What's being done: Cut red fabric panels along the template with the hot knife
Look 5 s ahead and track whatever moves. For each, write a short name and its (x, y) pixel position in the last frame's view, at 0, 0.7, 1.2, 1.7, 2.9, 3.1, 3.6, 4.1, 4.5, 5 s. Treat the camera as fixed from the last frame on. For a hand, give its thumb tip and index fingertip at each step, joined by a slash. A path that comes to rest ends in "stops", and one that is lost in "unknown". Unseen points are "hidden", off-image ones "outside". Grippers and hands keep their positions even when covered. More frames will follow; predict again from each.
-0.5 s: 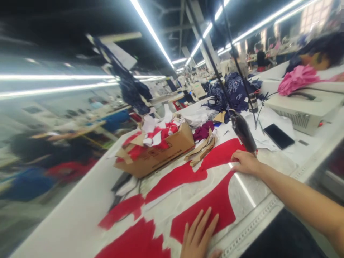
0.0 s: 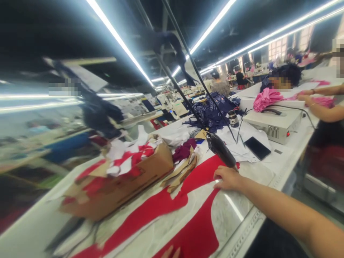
black hot knife: (221, 150) (221, 150) (221, 150) (221, 150) (221, 150) (221, 150) (221, 150) (221, 150) (221, 150) (209, 156)
red fabric panel: (195, 235) (181, 256) stops
sheer red mesh panel: (145, 214) (145, 214) (145, 214) (148, 213) (163, 208) (161, 218) outside (203, 249) (206, 239) (193, 249)
right hand: (214, 188)/(215, 181) (206, 181)/(206, 180) (190, 195)/(189, 195) (191, 197)/(186, 200) (181, 205)/(181, 211) (194, 207)/(190, 214) (218, 211)/(213, 214) (225, 190)/(226, 190) (225, 184)/(225, 179) (194, 179)/(198, 168)

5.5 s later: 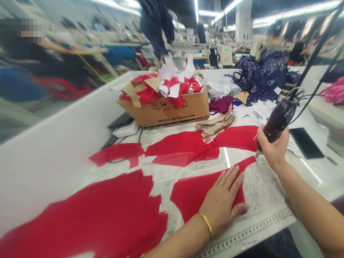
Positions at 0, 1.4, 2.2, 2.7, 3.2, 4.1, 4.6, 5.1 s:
black hot knife: (278, 120) (286, 153) (281, 179) (240, 192) (160, 230) (185, 231) (218, 220) (248, 206)
left hand: (245, 205)/(244, 173) (243, 237)/(238, 192) (238, 231)/(235, 191) (170, 224)/(197, 196) (176, 222)/(194, 206) (172, 223)/(193, 205) (172, 221)/(193, 202) (165, 224)/(186, 207)
right hand: (257, 128)/(267, 126) (254, 159)/(262, 158) (244, 189)/(251, 176) (211, 197)/(226, 176) (158, 221)/(165, 208) (179, 214)/(185, 200) (202, 207)/(216, 188) (228, 196)/(237, 187)

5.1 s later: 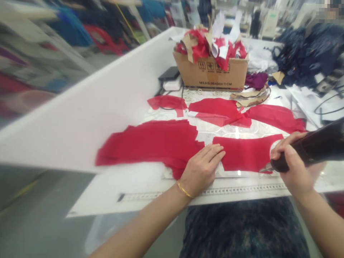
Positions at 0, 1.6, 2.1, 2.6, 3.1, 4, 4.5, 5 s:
black hot knife: (312, 147) hidden (237, 103) (240, 113) (247, 127) (255, 99) (261, 99) (274, 101)
left hand: (210, 159)/(224, 154) (210, 166)/(219, 161) (215, 170)/(222, 166) (216, 179)/(223, 175) (217, 181)/(222, 180) (225, 157)/(231, 153) stops

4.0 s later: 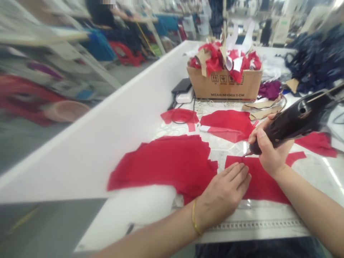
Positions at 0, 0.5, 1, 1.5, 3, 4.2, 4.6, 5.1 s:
black hot knife: (288, 124) (299, 127) (315, 130) (336, 132) outside outside stops
red fabric panel: (260, 179) (260, 179) (260, 179) (260, 179) (260, 179) (266, 199) (238, 210) (176, 165)
sheer red mesh panel: (260, 179) (260, 179) (260, 179) (260, 179) (260, 179) (268, 200) (238, 213) (170, 170)
left hand: (244, 182)/(250, 176) (242, 180)/(247, 174) (242, 180)/(247, 175) (244, 184)/(250, 179) (275, 188)/(293, 179) (253, 198)/(247, 205) (212, 226)/(212, 222) (118, 168)/(136, 164)
right hand: (254, 128)/(265, 125) (270, 129)/(281, 121) (284, 131)/(295, 124) (301, 131)/(312, 125) (317, 127)/(326, 126) (309, 147)/(331, 145) (260, 160)/(260, 166) (226, 185)/(223, 190)

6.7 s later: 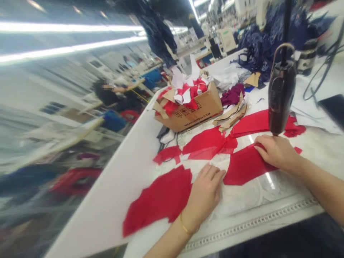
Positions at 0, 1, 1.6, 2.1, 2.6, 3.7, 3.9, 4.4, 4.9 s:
black hot knife: (281, 97) (281, 97) (281, 97) (281, 97) (281, 97) (281, 97) (281, 97) (281, 97) (307, 113)
red fabric panel: (250, 163) (248, 167) (236, 174) stops
sheer red mesh panel: (205, 144) (205, 144) (205, 144) (206, 146) (213, 155) (244, 170) (244, 171) (236, 173) (236, 173)
left hand: (214, 181)/(228, 174) (245, 206)/(244, 181) (266, 212)/(260, 179) (263, 197)/(258, 181) (224, 159)/(220, 154) (225, 190)/(233, 188) (237, 193)/(239, 182) (251, 197)/(247, 175) (308, 229)/(298, 185)
right hand: (258, 145)/(257, 147) (259, 146)/(257, 146) (258, 144)/(255, 142) (238, 151)/(236, 148) (244, 160)/(246, 164) (292, 170)/(288, 171) (294, 170)/(291, 172) (306, 159)/(303, 158) (274, 134)/(285, 123)

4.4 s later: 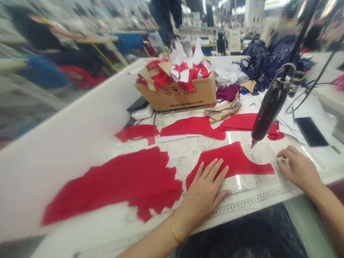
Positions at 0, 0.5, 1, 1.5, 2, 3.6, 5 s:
black hot knife: (269, 109) (292, 119) (319, 129) (318, 131) (292, 116) (259, 108) hidden
left hand: (228, 187)/(228, 167) (273, 214)/(271, 179) (275, 211)/(271, 176) (276, 209)/(271, 175) (245, 188)/(242, 162) (245, 186)/(240, 162) (241, 210)/(231, 173)
right hand: (280, 159)/(278, 159) (265, 130)/(274, 124) (282, 135)/(284, 143) (279, 137)/(285, 136) (265, 127)/(274, 120) (237, 115)/(244, 110) unknown

